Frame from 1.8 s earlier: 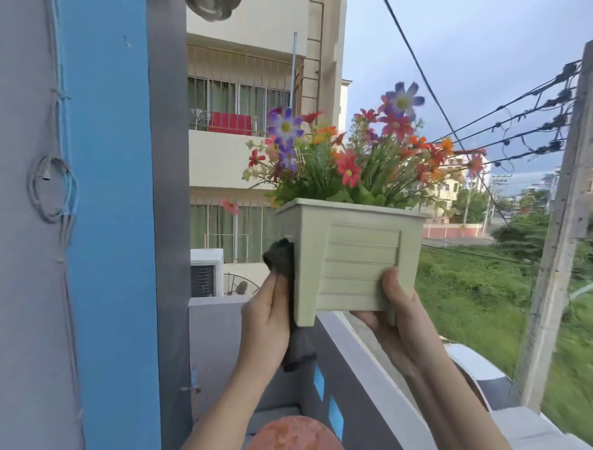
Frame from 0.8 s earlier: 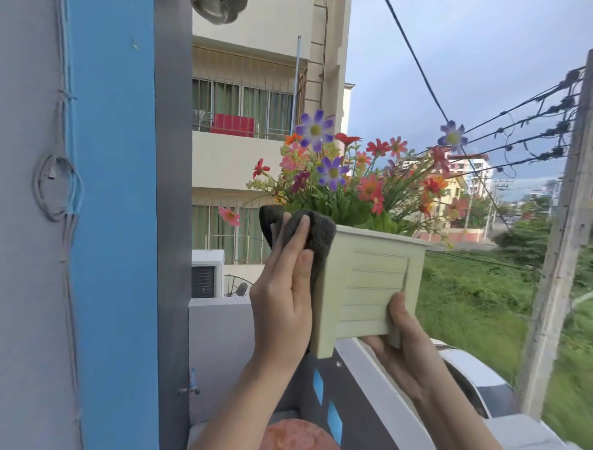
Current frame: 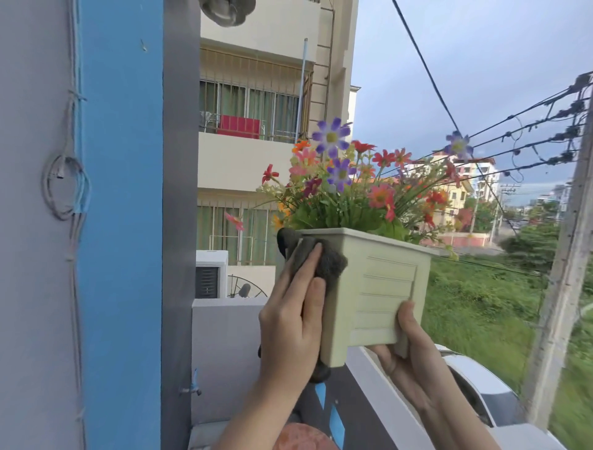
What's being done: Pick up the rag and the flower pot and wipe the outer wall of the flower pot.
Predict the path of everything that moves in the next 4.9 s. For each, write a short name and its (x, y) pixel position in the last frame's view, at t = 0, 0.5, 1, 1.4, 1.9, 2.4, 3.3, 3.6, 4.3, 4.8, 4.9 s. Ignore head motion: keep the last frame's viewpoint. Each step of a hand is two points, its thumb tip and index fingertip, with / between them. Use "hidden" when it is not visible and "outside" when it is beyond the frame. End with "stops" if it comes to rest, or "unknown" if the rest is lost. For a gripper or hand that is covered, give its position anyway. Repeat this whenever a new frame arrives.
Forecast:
pale green flower pot with colorful flowers: (361, 257) (357, 263) (362, 262) (371, 254) (354, 270) (319, 252) (330, 237) (343, 236) (349, 271) (388, 306) (388, 318)
dark gray rag with yellow lining: (317, 269) (289, 278) (291, 279) (296, 324) (279, 307) (259, 329) (298, 301) (284, 307) (286, 336) (330, 396) (330, 407)
left hand: (313, 275)/(306, 241) (277, 260)/(274, 236) (276, 247)/(278, 232) (277, 282)/(284, 279) (260, 268)/(278, 267) (278, 292)/(266, 295) (299, 281)/(291, 239) (275, 263)/(288, 251) (284, 303)/(301, 310) (336, 359)/(346, 369) (337, 380)/(335, 393)
right hand: (407, 312)/(365, 296) (414, 321)/(370, 298) (426, 331)/(381, 303) (438, 333)/(393, 299) (422, 340)/(377, 309) (389, 301)/(353, 289) (363, 277)/(350, 268) (385, 280)/(362, 272) (367, 316)/(363, 304) (404, 334)/(404, 331) (402, 341)/(400, 341)

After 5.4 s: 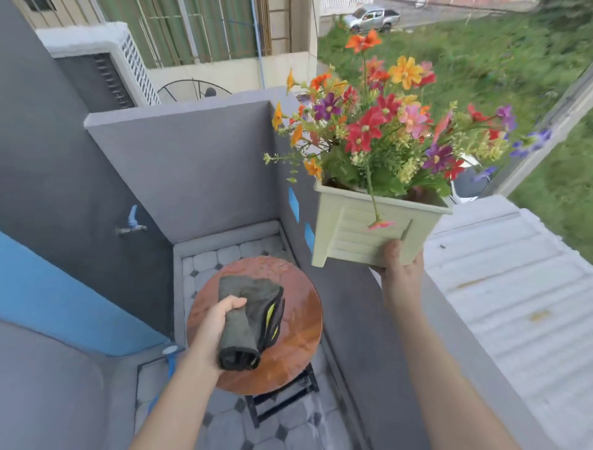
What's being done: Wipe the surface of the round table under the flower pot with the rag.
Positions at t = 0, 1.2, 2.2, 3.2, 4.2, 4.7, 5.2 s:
pale green flower pot with colorful flowers: (377, 190) (369, 205) (375, 206) stops
dark gray rag with yellow lining: (250, 315) (255, 357) (281, 281) (243, 281) (217, 325) (239, 365) (278, 378)
left hand: (249, 301)/(254, 307) (273, 398)/(288, 380) (299, 276)/(296, 260) (265, 277)/(262, 257) (227, 330)/(239, 313) (284, 370)/(257, 347) (285, 413)/(308, 374)
right hand: (392, 235)/(399, 221) (380, 242)/(391, 229) (379, 239)/(393, 230) stops

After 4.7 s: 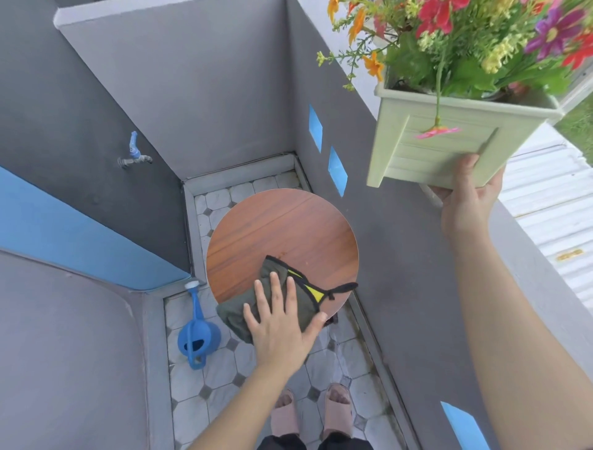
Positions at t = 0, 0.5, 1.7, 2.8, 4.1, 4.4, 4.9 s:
pale green flower pot with colorful flowers: (461, 100) (459, 99) (457, 102) (461, 102) (463, 102) (464, 95) (352, 131)
dark gray rag with yellow lining: (269, 302) (310, 314) (300, 243) (333, 246) (325, 211) (256, 205) (220, 254)
left hand: (319, 308)/(286, 284) (318, 348)/(343, 311) (314, 239)/(313, 216) (346, 241)/(345, 219) (332, 202)/(328, 186) (265, 190)/(257, 179) (214, 228)/(205, 233)
right hand: (468, 145)/(478, 136) (469, 146)/(478, 136) (469, 145)/(474, 137) (469, 147)/(477, 136) (468, 147)/(476, 140) (471, 141)/(479, 130) (360, 189)/(367, 171)

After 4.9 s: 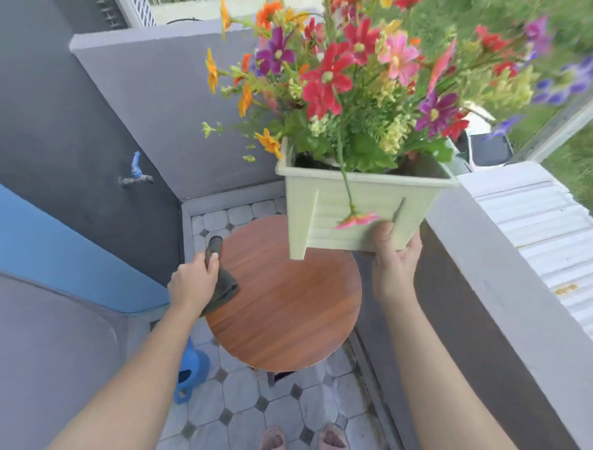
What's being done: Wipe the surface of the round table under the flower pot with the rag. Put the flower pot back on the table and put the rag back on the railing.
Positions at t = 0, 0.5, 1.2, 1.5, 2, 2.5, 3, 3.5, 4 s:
pale green flower pot with colorful flowers: (363, 165) (282, 255) (281, 280) (276, 301) (274, 308) (269, 287) stops
dark gray rag with yellow lining: (217, 281) (213, 288) (216, 316) (217, 319) (216, 321) (115, 411) outside outside outside
left hand: (212, 254)/(202, 258) (211, 262)/(201, 262) (200, 287)/(206, 307) (200, 291)/(206, 315) (202, 294)/(199, 321) (112, 367)/(102, 377) outside outside outside
right hand: (370, 223)/(376, 204) (310, 287)/(320, 262) (310, 295)/(323, 275) (306, 310)/(320, 290) (302, 316)/(315, 299) (203, 414)/(205, 399) outside unknown

